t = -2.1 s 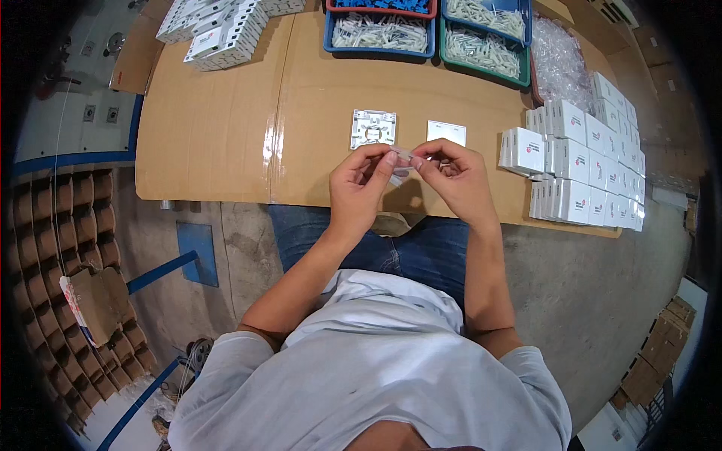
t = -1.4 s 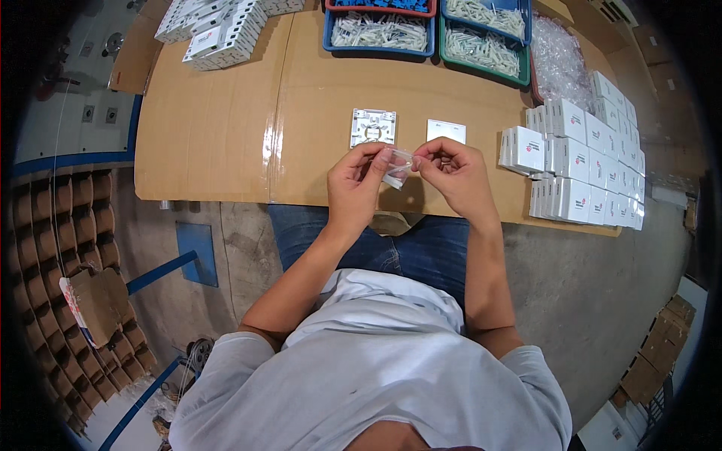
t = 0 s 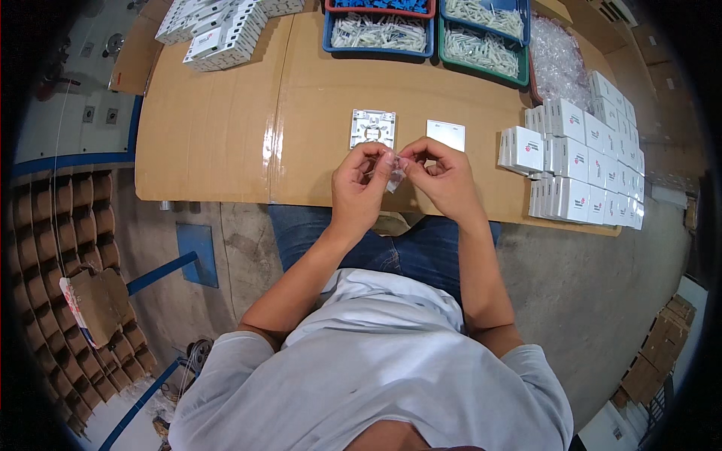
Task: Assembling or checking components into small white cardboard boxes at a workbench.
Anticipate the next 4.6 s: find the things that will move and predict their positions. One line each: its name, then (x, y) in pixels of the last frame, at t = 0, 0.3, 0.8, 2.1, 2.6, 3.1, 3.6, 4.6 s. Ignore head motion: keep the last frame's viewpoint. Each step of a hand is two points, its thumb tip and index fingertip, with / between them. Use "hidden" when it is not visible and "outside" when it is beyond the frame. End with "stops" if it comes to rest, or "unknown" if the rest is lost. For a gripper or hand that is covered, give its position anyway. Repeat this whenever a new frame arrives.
small clear plastic bag of hardware: (396, 173) (399, 174) (396, 175) (386, 171) (373, 134) (376, 135) (374, 136) (373, 143)
left hand: (390, 157)/(390, 153) (394, 161)/(394, 154) (393, 161)/(394, 154) (371, 162)/(385, 172) (360, 137)/(361, 124) (366, 140)/(366, 132) (363, 140)/(360, 132) (369, 162)/(360, 145)
right hand: (404, 164)/(403, 158) (406, 161)/(406, 159) (404, 163)/(404, 162) (401, 169)/(398, 166) (387, 138)/(387, 131) (387, 139)/(387, 134) (387, 141)/(387, 136) (388, 151)/(391, 149)

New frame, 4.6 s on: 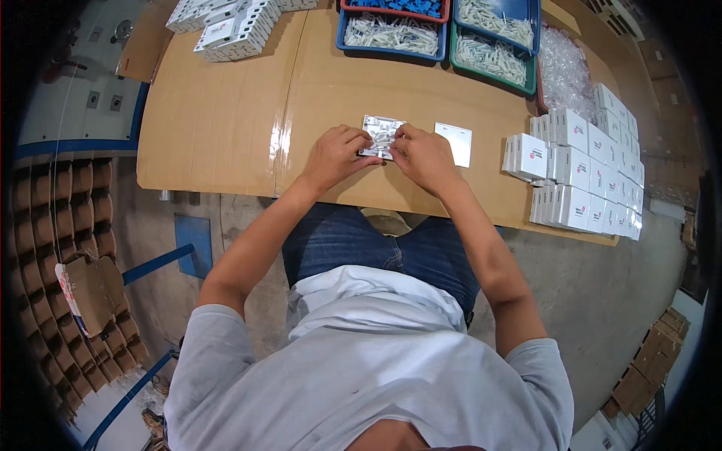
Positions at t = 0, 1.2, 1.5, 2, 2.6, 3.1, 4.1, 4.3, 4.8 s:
white square plastic box base: (382, 136) (388, 130) (386, 130) (387, 132) (388, 134) (389, 135) (382, 145) (384, 146) (385, 151)
white square lid with logo: (455, 143) (455, 143) (455, 143) (455, 143) (451, 138) (451, 143) (459, 145) (458, 146) (421, 142)
left hand: (376, 160)/(368, 144) (376, 153)/(375, 137) (378, 151)/(376, 132) (378, 155)/(371, 140) (378, 154)/(370, 118) (388, 160)/(373, 110) (354, 127)/(389, 124) (360, 128)/(392, 123) (359, 128)/(396, 126)
right hand: (395, 151)/(399, 149) (401, 145)/(401, 142) (402, 142)/(402, 140) (402, 145)/(404, 142) (429, 143)/(432, 134) (449, 148)/(469, 141) (490, 136)/(450, 124) (484, 138)/(447, 127) (407, 161)/(432, 114)

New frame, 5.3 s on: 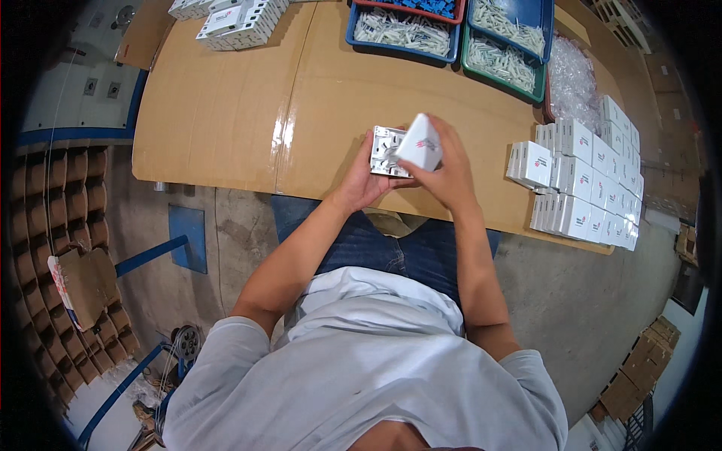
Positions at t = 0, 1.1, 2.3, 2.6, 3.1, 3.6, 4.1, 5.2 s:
white square lid with logo: (419, 143) (441, 146) (447, 138) stops
small blue plastic connector: hidden hidden hidden outside outside (455, 11) (401, 113) (374, 123)
left hand: (368, 129)/(406, 133) (389, 165)/(360, 119) (353, 142)/(338, 121) (354, 141)/(338, 120) unknown
right hand: (404, 165)/(428, 118) (429, 167)/(449, 128) outside outside outside (464, 20)/(453, 2) (398, 126)/(400, 106) (380, 135)/(377, 116)

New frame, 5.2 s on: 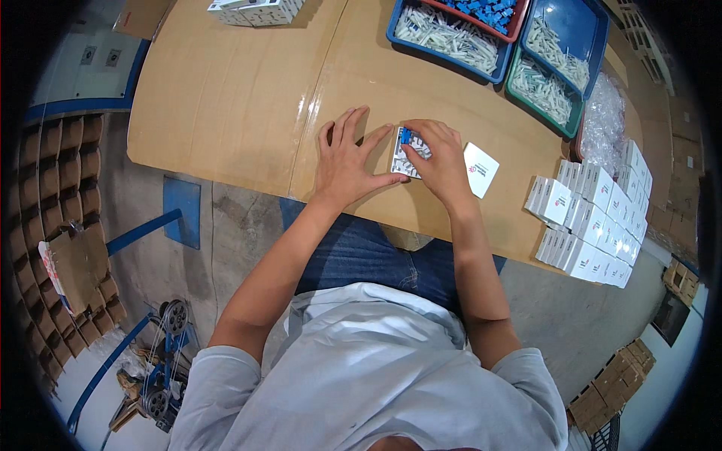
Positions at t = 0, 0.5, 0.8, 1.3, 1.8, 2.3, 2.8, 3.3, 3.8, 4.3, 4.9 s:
small clear plastic bag of hardware: (405, 159) (405, 159) (405, 159) (405, 159) (405, 159) (405, 159) (416, 171) (420, 185) (423, 186) hidden hidden
white square plastic box base: (408, 156) (408, 156) (408, 156) (408, 156) (408, 156) (417, 149) (416, 168) (422, 183) (424, 185) (413, 174) (415, 175)
white square lid with logo: (479, 169) (479, 169) (479, 169) (479, 169) (476, 171) (491, 167) (477, 174) (481, 177) (488, 188) (441, 201) (443, 204)
small blue plastic connector: (405, 135) (405, 135) (405, 135) (405, 132) (404, 131) (404, 131) (407, 145) (414, 158) (416, 160) (419, 156) hidden
left hand: (404, 179)/(391, 126) (403, 179)/(395, 130) (404, 179)/(395, 130) (406, 180)/(394, 129) (399, 177)/(388, 125) (398, 174)/(396, 122) (405, 170)/(411, 139) (398, 164)/(430, 162) (404, 164)/(436, 156) (407, 161)/(440, 163) (410, 161)/(442, 164)
right hand: (408, 147)/(409, 127) (408, 146)/(408, 127) (408, 145)/(409, 128) (408, 142)/(408, 128) (466, 188)/(481, 154) (494, 171)/(489, 150) (512, 175)/(467, 148) (513, 177)/(469, 150) (504, 192)/(476, 158) (433, 220)/(432, 182) (433, 220)/(432, 185)

